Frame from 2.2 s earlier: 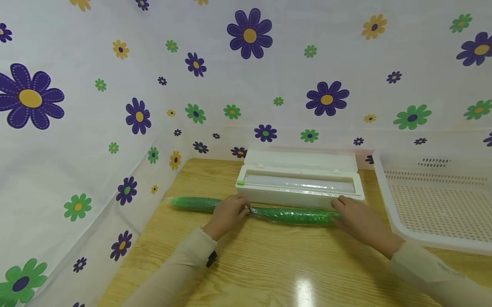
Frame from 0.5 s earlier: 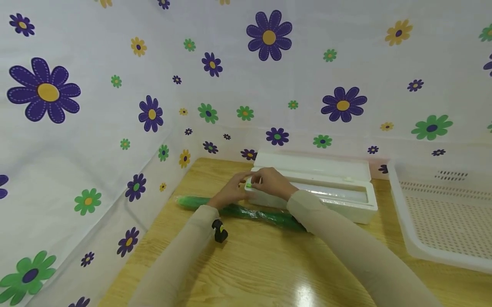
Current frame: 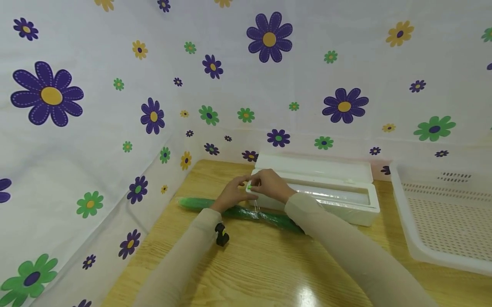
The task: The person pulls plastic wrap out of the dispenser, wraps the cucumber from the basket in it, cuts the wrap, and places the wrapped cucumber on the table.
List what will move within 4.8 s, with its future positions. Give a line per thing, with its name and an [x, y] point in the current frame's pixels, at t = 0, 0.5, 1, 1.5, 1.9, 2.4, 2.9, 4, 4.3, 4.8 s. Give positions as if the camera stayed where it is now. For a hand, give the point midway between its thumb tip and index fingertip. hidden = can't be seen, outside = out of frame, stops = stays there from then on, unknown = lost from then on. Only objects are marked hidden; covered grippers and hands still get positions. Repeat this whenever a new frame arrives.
small green slide cutter: [249, 188] [253, 189] [259, 190] [280, 193] [287, 193] [291, 194] [303, 195] [317, 197] [343, 201] [347, 202]
right hand: [243, 185] [246, 186] [253, 188] [271, 191] [278, 191] [280, 192] [294, 194] [308, 196] [329, 198] [337, 200]

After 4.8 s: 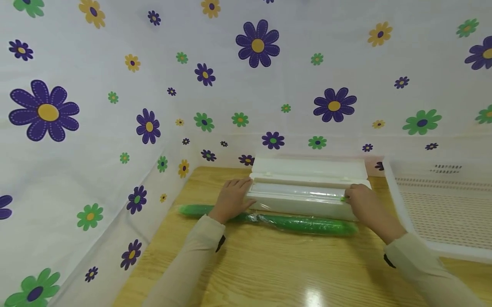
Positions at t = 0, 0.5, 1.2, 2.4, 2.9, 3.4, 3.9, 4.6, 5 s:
plastic-wrapped green cucumber: [304, 225] [304, 225] [304, 225] [308, 222] [310, 226] [318, 246] [321, 257] [320, 252] [319, 247]
small green slide cutter: [344, 200] [362, 200] [369, 200] stops
left hand: [246, 188] [247, 187] [247, 188] [257, 212] [256, 213] [264, 236] [265, 245] [264, 244] [262, 242]
right hand: [333, 198] [350, 198] [358, 198] [332, 218] [334, 217] [347, 235] [347, 249] [349, 246] [351, 240]

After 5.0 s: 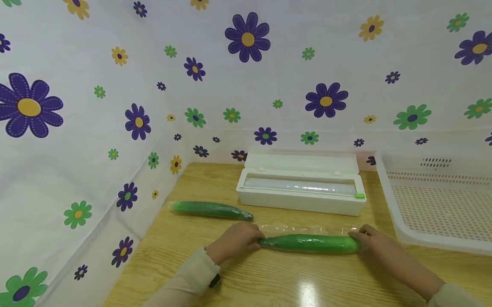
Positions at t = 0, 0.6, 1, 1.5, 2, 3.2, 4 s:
left hand: [254, 238] [253, 237] [254, 236] [256, 231] [255, 229] [250, 227] [249, 217]
right hand: [342, 235] [347, 241] [345, 237] [336, 236] [340, 239] [335, 242] [335, 243]

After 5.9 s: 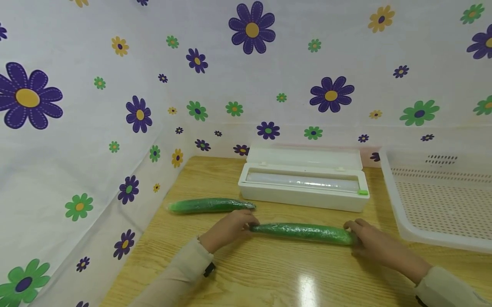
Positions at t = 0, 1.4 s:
plastic-wrapped green cucumber: [304, 231] [223, 219]
left hand: [248, 226] [178, 217]
right hand: [333, 236] [256, 212]

